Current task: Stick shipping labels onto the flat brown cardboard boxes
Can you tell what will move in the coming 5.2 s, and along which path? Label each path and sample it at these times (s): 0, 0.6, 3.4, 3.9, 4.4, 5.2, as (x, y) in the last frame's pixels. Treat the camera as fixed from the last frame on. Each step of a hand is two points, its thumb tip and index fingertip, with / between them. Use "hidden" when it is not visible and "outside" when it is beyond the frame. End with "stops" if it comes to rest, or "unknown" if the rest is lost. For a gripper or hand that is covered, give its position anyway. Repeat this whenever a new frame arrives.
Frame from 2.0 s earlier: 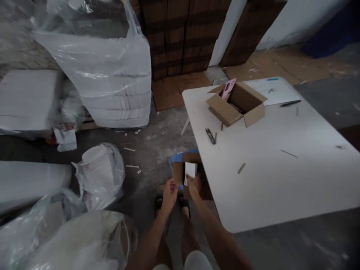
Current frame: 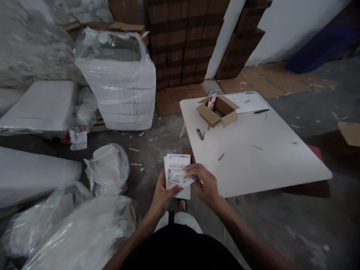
stack of white shipping labels: (178, 173) (182, 167) hidden hidden hidden hidden
right hand: (193, 176)/(187, 177) (176, 176)/(183, 160) (179, 149)/(179, 151) unknown

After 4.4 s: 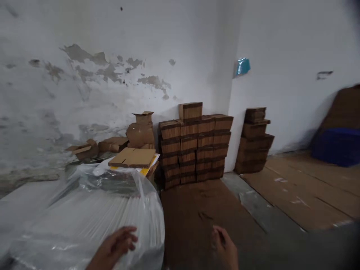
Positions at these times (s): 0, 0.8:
thin stack of flat brown boxes: (133, 157) (139, 154)
left hand: (133, 234)/(136, 229) (151, 159)/(146, 158)
right hand: (215, 231)/(214, 229) (157, 155)/(156, 155)

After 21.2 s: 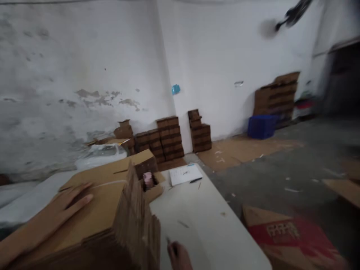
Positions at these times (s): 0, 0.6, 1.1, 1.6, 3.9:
small black snips: (170, 244) (157, 242) (155, 247) (146, 217) hidden
bundle of flat brown boxes: (98, 210) (112, 206) (110, 204) (105, 206) (83, 203)
white tying string: (112, 183) (112, 183) (112, 183) (112, 183) outside
left hand: (89, 191)/(92, 183) (98, 189)/(99, 180) (99, 188)/(99, 181) (97, 190)/(99, 181) outside
right hand: (170, 238)/(170, 249) (159, 243)/(159, 246) (156, 252)/(156, 257) (146, 219)/(147, 224) unknown

